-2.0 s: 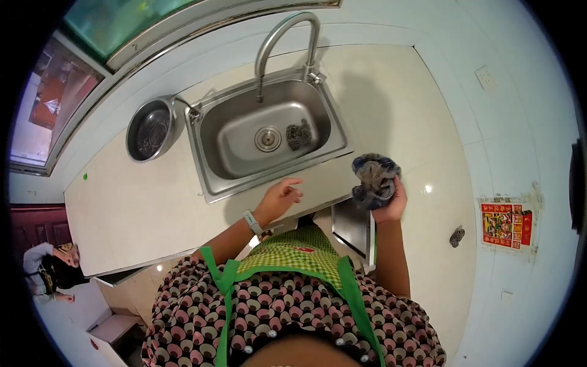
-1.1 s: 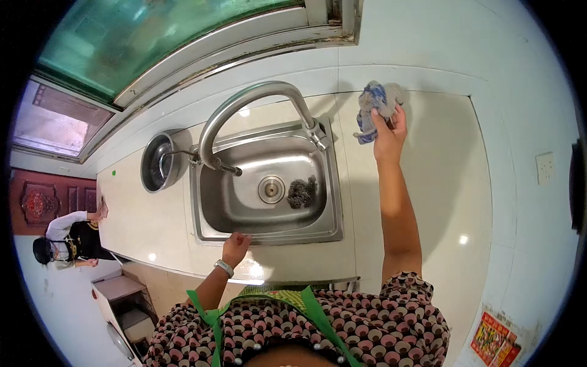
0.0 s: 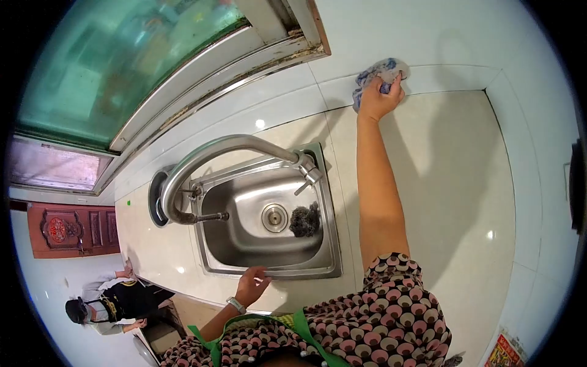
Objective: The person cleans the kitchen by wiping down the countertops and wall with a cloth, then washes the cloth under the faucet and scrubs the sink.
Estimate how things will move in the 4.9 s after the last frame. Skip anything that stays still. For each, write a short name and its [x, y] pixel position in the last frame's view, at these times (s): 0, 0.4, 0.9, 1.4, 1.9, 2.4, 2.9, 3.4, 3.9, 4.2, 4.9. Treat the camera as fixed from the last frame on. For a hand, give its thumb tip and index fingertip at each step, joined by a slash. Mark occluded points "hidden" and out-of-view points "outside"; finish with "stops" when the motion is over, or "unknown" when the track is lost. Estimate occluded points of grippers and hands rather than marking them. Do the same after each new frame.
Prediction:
gray and blue cloth: [378, 79] [360, 96] [382, 149] [414, 119] [307, 106] [454, 79] [324, 27] outside hidden outside [468, 108]
left hand: [270, 278]/[264, 269] [265, 284]/[264, 276] [283, 280]/[283, 270] [284, 281]/[285, 272] [276, 273]/[277, 265] [290, 275]/[293, 265] [296, 273]/[298, 264] [291, 274]/[293, 266] [287, 275]/[291, 264] [286, 279]/[287, 270] [332, 261]/[330, 228]
right hand: [378, 77]/[397, 69] [374, 90]/[373, 87] [409, 128]/[388, 117] [427, 109]/[423, 100] [316, 112]/[311, 105] [464, 68]/[475, 70] [326, 46]/[320, 27] outside unknown

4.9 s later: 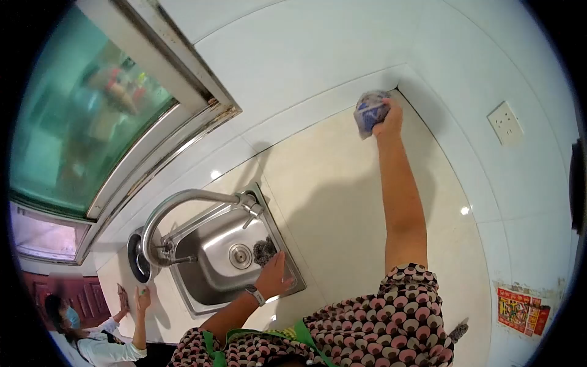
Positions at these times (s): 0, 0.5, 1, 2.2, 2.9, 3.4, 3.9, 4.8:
gray and blue cloth: [371, 112] [378, 28] [381, 87] [341, 109] [414, 121] [314, 136] [279, 220] [386, 338]
left hand: [293, 278]/[282, 250] [293, 277]/[282, 250] [293, 277]/[284, 251] [292, 276]/[283, 252] [291, 274]/[284, 250] [290, 275]/[284, 251] [286, 277]/[279, 257] [290, 307]/[290, 295]
right hand: [383, 98]/[384, 96] [360, 34]/[380, 21] [392, 78]/[385, 78] [333, 104]/[347, 104] [408, 120]/[416, 112] [316, 150]/[308, 138] [291, 225]/[285, 226] [397, 337]/[393, 330]

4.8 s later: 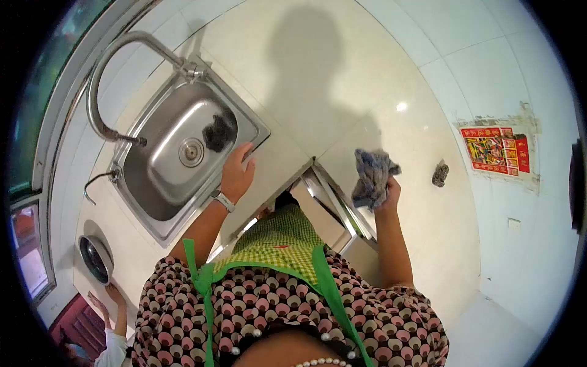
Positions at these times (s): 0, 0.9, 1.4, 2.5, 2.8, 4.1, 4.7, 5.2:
gray and blue cloth: [373, 177] [362, 40] [408, 73] [438, 136] [412, 110] [430, 264] [352, 104] [426, 152]
left hand: [253, 158]/[250, 143] [275, 92]/[263, 76] [284, 95]/[276, 80] [284, 94]/[273, 77] [283, 96]/[270, 79] [322, 160]/[320, 144] [325, 159]/[326, 145] [428, 163]/[433, 154]
right hand: [385, 172]/[377, 165] [346, 33]/[356, 26] [404, 79]/[411, 65] [430, 125]/[440, 129] [397, 99]/[406, 94] [428, 260]/[436, 252] [339, 109]/[341, 96] [415, 153]/[424, 147]

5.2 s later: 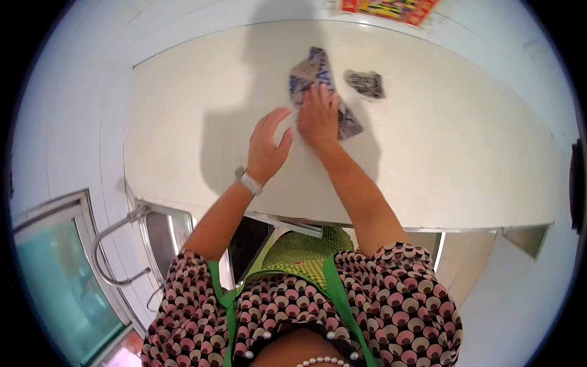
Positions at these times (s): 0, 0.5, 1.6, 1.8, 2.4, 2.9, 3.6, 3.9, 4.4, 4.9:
gray and blue cloth: [319, 90] [331, 115] [478, 160] [472, 143] [314, 62] [483, 207] [451, 202] [384, 160] [333, 113] [345, 110]
steel wool scrubber: [366, 84] [348, 78] [215, 177] [202, 204] [228, 224] stops
metal faucet handle: [141, 213] [141, 213] [141, 213] [141, 213] [141, 213] [141, 213] [141, 213] [141, 213] [141, 213] [238, 118]
left hand: [292, 127]/[289, 109] [337, 85]/[335, 71] [217, 189]/[210, 190] [199, 208]/[201, 207] [249, 162]/[235, 152] [348, 136]/[340, 120] [325, 165]/[318, 149] [287, 188]/[279, 177] [248, 255]/[245, 250] [244, 247]/[246, 239]
right hand: [305, 108]/[312, 88] [312, 97]/[318, 81] [477, 145]/[479, 148] [460, 114]/[464, 114] [338, 57]/[338, 46] [496, 200]/[501, 197] [458, 199]/[466, 197] [381, 173]/[386, 166] [300, 139]/[297, 139] [237, 118]/[239, 117]

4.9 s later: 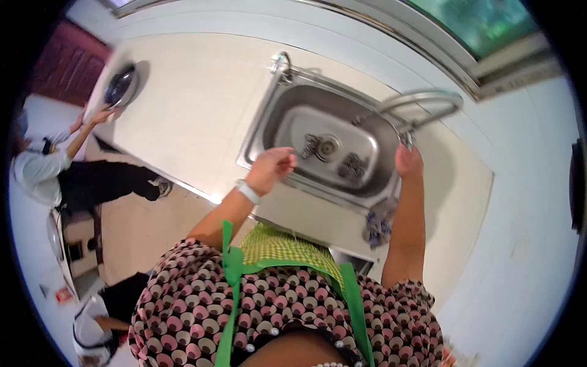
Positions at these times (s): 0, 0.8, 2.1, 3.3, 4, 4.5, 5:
gray and blue cloth: [379, 223] [379, 223] [379, 223] [359, 226] [303, 123] [290, 123] [303, 130]
metal faucet handle: [407, 142] [393, 132] stops
left hand: [286, 148]/[292, 149] [329, 121]/[335, 119] [311, 94]/[310, 97] [271, 122]/[277, 130] [262, 100]/[267, 103] [267, 86]/[275, 87] [268, 110]/[269, 120]
right hand: [409, 143]/[406, 142] [388, 149]/[381, 155] [311, 99]/[307, 102] [355, 192]/[363, 194] [327, 105]/[327, 108] [303, 129]/[302, 127] [316, 110]/[316, 108]

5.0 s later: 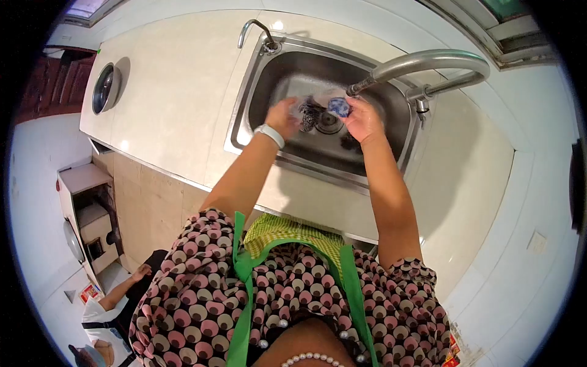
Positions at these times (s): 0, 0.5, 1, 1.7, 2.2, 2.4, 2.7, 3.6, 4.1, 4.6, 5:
gray and blue cloth: [326, 106] [326, 90] [310, 86] [311, 101] [311, 98] [330, 93] [331, 102] [326, 105] [349, 92] [343, 107] [336, 100]
left hand: [294, 94]/[294, 102] [345, 82]/[357, 81] [335, 83]/[346, 90] [300, 87]/[317, 93] [296, 66]/[307, 69] [330, 83]/[344, 86] [322, 78]/[336, 85] [318, 97]/[314, 93] [327, 101]/[326, 104] [343, 97]/[351, 96] [340, 83]/[351, 90]
right hand: [351, 95]/[349, 92] [334, 92]/[345, 95] [321, 89]/[323, 82] [313, 81]/[312, 82] [319, 92]/[320, 87] [328, 77]/[333, 80] [325, 86]/[331, 77] [326, 92]/[327, 86] [366, 75]/[358, 80] [344, 86]/[346, 89] [340, 84]/[342, 87]

